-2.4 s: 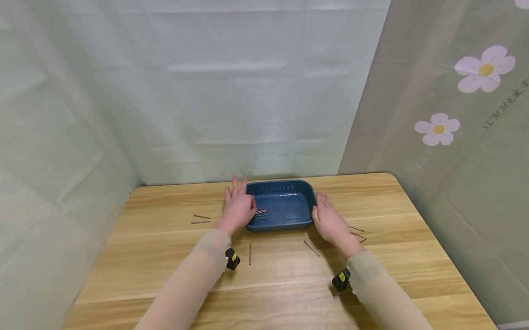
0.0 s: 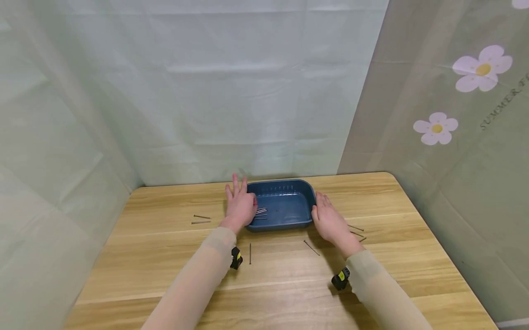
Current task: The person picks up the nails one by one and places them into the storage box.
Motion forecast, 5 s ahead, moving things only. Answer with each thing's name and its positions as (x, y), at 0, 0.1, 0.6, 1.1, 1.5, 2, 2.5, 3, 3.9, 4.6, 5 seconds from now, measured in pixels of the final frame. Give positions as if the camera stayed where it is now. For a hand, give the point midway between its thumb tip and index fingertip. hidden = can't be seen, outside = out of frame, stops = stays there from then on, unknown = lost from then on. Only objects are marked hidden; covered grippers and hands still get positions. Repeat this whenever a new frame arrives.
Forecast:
left hand: (246, 208) (247, 207) (237, 201) (217, 223) (208, 242) (208, 245) stops

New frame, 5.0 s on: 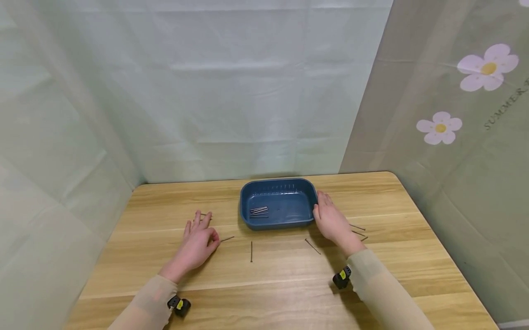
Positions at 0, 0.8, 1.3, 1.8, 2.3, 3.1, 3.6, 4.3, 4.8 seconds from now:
thin metal nail: (226, 239) (227, 228) (248, 211) (260, 206) stops
left hand: (208, 245) (209, 236) (232, 216) (243, 206) (243, 202) (243, 214) (237, 251) (240, 259) (236, 261)

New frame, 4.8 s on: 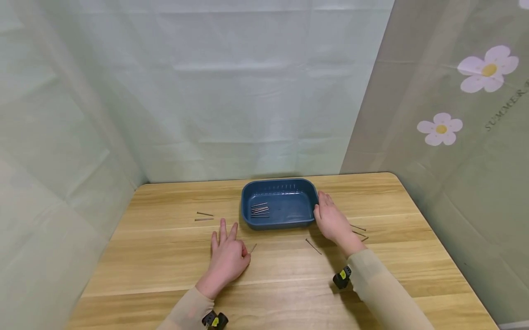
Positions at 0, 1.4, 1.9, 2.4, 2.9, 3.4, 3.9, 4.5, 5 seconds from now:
thin metal nail: (252, 250) (242, 238) (249, 220) (258, 208) (263, 205) stops
left hand: (237, 260) (231, 244) (234, 229) (242, 215) (247, 211) (247, 208) stops

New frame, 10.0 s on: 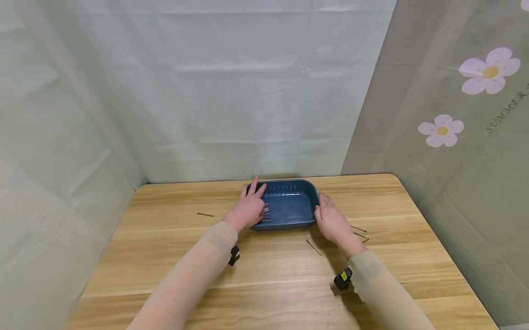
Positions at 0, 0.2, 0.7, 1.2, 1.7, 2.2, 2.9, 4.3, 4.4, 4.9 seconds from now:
left hand: (250, 218) (251, 217) (253, 215) (253, 206) (231, 209) (201, 217) (191, 215) (191, 219) stops

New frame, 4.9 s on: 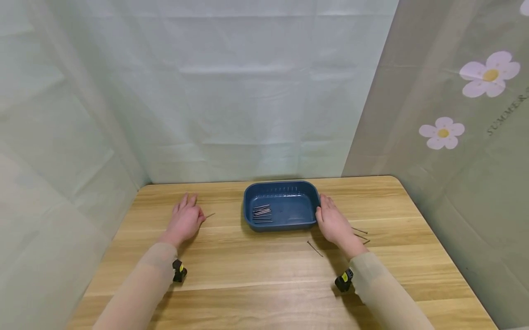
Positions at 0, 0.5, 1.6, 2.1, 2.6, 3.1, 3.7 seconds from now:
thin metal nail: (208, 216) (207, 216) (252, 203) (276, 210) (285, 214) (286, 216) (280, 217)
left hand: (193, 220) (193, 220) (237, 208) (261, 213) (270, 215) (272, 213) unknown

